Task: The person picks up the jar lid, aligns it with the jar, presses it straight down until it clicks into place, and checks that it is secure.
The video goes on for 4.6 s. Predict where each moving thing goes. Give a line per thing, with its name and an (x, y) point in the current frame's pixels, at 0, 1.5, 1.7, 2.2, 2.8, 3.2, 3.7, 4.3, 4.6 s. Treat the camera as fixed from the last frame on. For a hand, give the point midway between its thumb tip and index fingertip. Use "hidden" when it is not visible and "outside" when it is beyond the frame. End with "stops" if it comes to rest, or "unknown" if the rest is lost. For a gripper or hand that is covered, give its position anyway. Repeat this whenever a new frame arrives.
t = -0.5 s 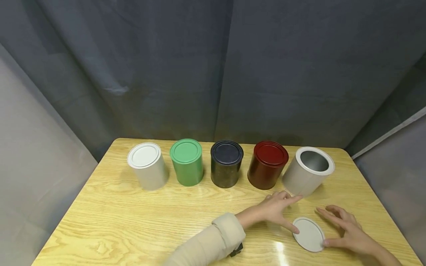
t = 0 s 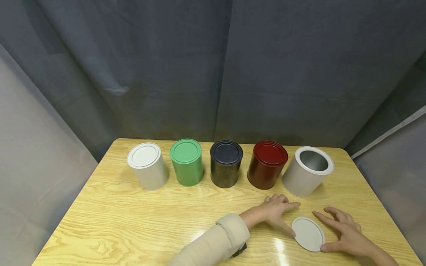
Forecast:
light gray round jar lid: (308, 234) (307, 230) (306, 230) (307, 229) (310, 226) (312, 224) (317, 218) (319, 213) (322, 208)
left hand: (301, 217) (302, 223) (302, 223) (302, 221) (304, 218) (306, 216) (310, 211) (311, 206) (312, 202)
right hand: (319, 224) (315, 227) (315, 227) (316, 228) (319, 226) (322, 223) (327, 218) (330, 212) (332, 208)

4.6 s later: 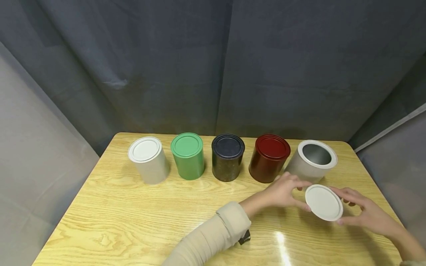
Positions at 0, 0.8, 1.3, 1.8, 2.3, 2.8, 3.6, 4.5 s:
light gray round jar lid: (324, 202) (330, 186) (330, 177) (330, 165) (326, 156) (321, 151) (318, 152) (317, 153)
left hand: (315, 196) (318, 182) (319, 173) (319, 163) (317, 154) (314, 148) stops
right hand: (335, 202) (341, 188) (342, 178) (341, 166) (338, 157) (334, 151) (330, 152) (330, 152)

